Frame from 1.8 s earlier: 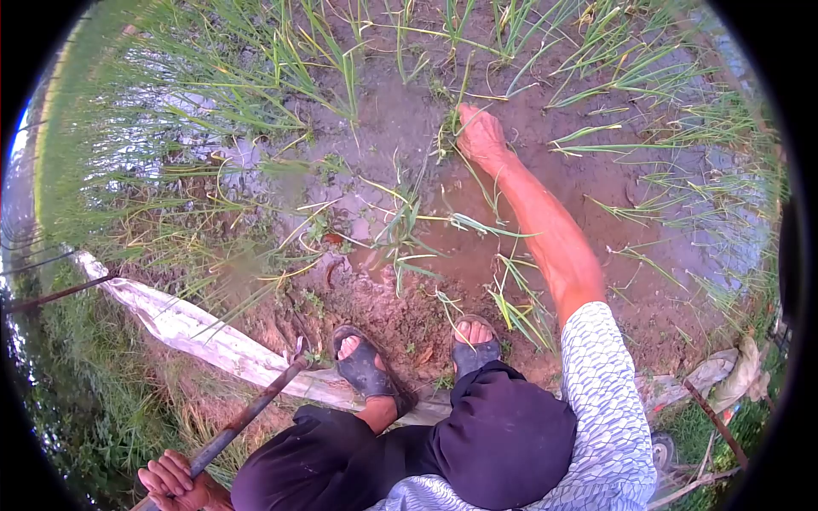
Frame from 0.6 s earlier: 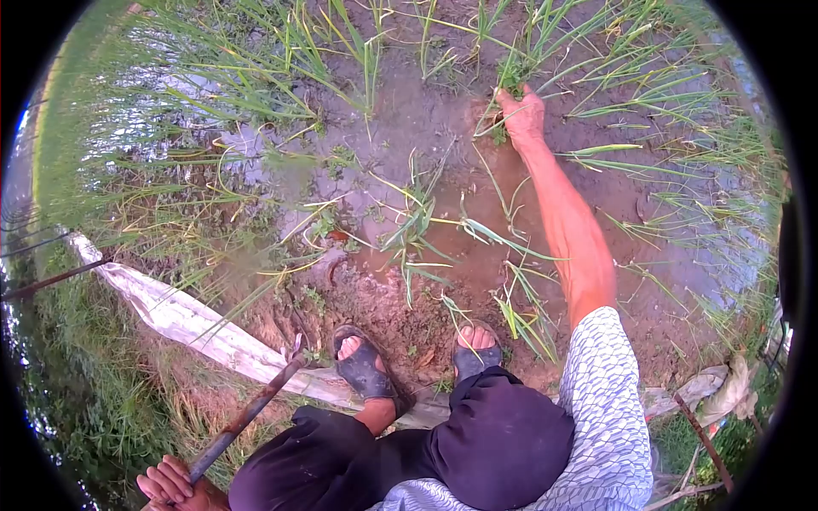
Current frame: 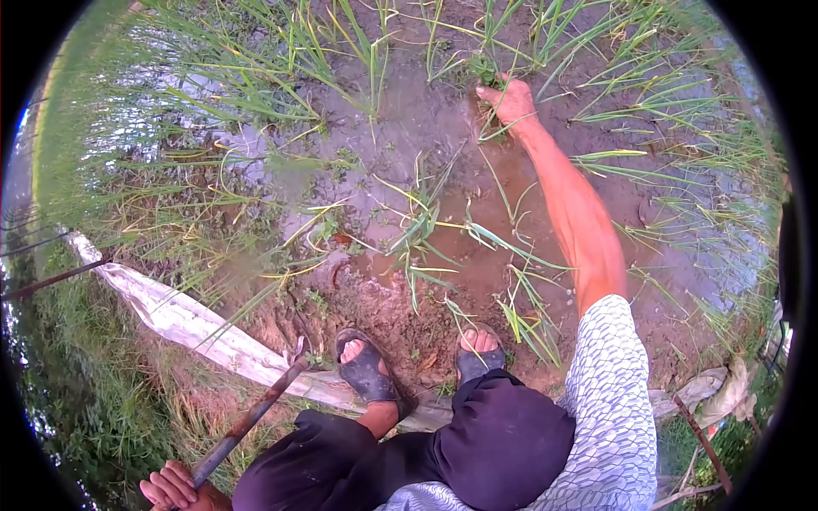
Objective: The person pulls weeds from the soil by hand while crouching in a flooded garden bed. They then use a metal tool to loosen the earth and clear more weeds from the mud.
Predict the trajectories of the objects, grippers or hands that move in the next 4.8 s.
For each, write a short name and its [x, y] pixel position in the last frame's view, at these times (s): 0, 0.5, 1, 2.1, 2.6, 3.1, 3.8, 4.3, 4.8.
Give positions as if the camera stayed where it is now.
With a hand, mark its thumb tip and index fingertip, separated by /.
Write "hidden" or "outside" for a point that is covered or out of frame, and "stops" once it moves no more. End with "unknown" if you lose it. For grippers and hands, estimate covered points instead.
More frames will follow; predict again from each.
bunch of green weeds: [486, 73] [449, 85] [431, 80] [431, 54] [427, 67] [509, 79] [507, 61] [479, 87] [510, 123]
right hand: [477, 90]/[481, 77] [460, 96]/[456, 82] [446, 88]/[436, 79] [439, 56]/[436, 49] [433, 67]/[430, 64] [525, 85]/[528, 78] [508, 74]/[515, 65] [477, 103]/[486, 100] [516, 131]/[515, 117]

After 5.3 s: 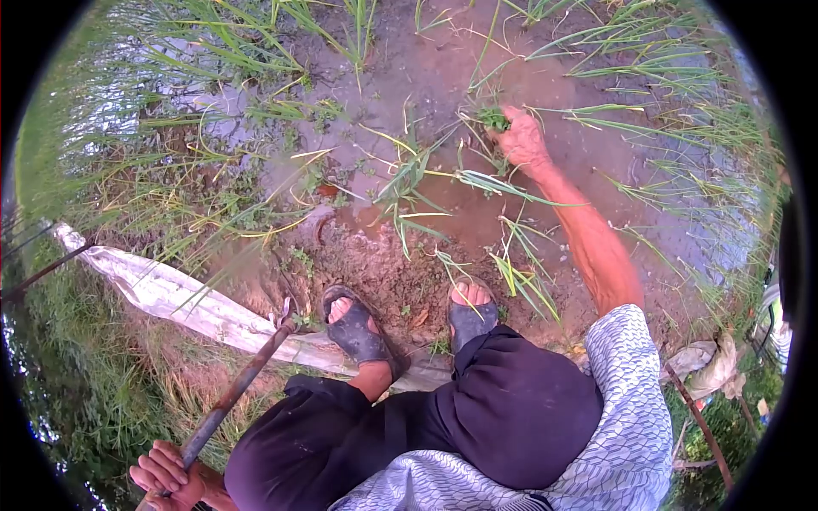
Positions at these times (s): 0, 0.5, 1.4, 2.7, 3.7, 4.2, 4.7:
long rusty metal tool: [222, 406] [221, 408] [220, 408] [216, 415] stops
bunch of green weeds: [492, 119] [484, 103] [442, 102] [425, 121] [412, 191] [383, 219] [394, 216]
right hand: [490, 128]/[489, 105] [484, 117]/[488, 106] [458, 107]/[446, 94] [429, 133]/[417, 121] [431, 191]/[422, 185] [405, 209]/[399, 206] [411, 210]/[405, 206]

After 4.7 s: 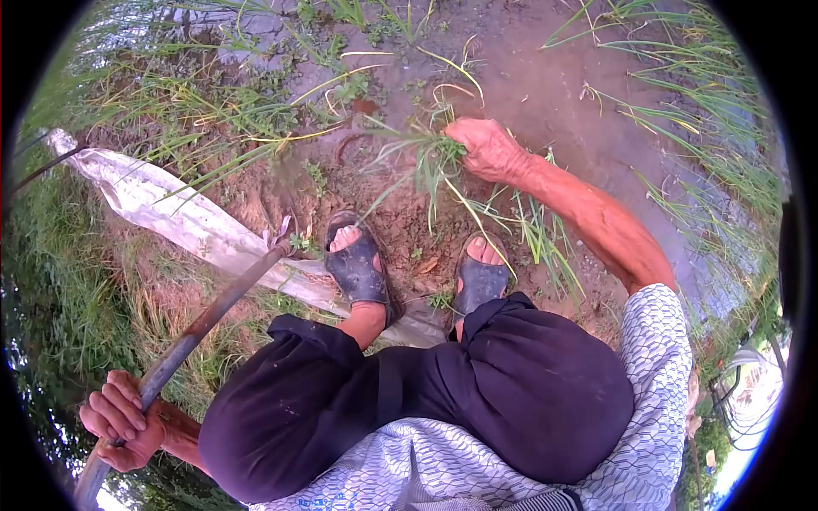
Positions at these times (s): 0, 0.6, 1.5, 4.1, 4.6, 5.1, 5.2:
long rusty metal tool: [183, 347] [184, 352] [186, 354] hidden hidden hidden [145, 444]
bunch of green weeds: [436, 148] [550, 83] [486, 79] hidden hidden hidden hidden
right hand: [456, 146]/[451, 140] [552, 100]/[561, 94] [509, 104]/[511, 99] unknown

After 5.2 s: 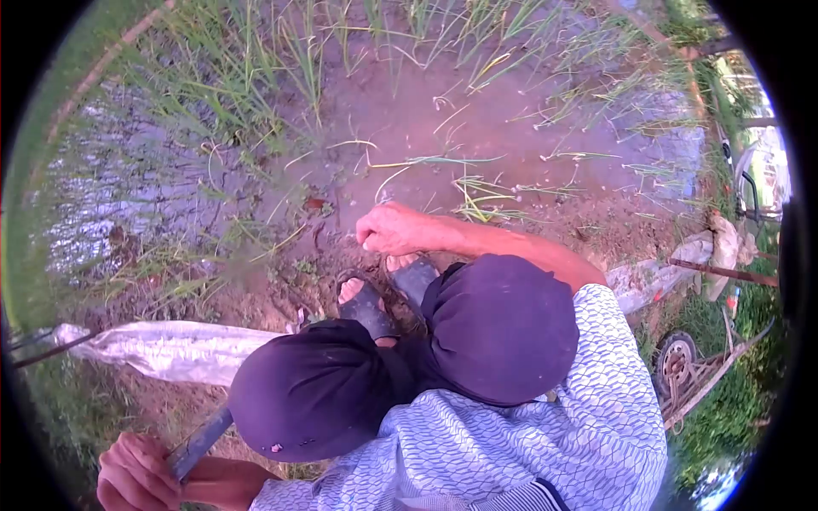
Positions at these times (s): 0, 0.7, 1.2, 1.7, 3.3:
long rusty metal tool: [204, 438] [225, 385] [235, 368] stops
left hand: outside [122, 510]/[130, 491] [122, 510]/[127, 481] stops
right hand: [375, 248]/[369, 247] [364, 238]/[361, 239] [426, 165]/[424, 163] [435, 174]/[434, 169] [400, 121]/[398, 120]

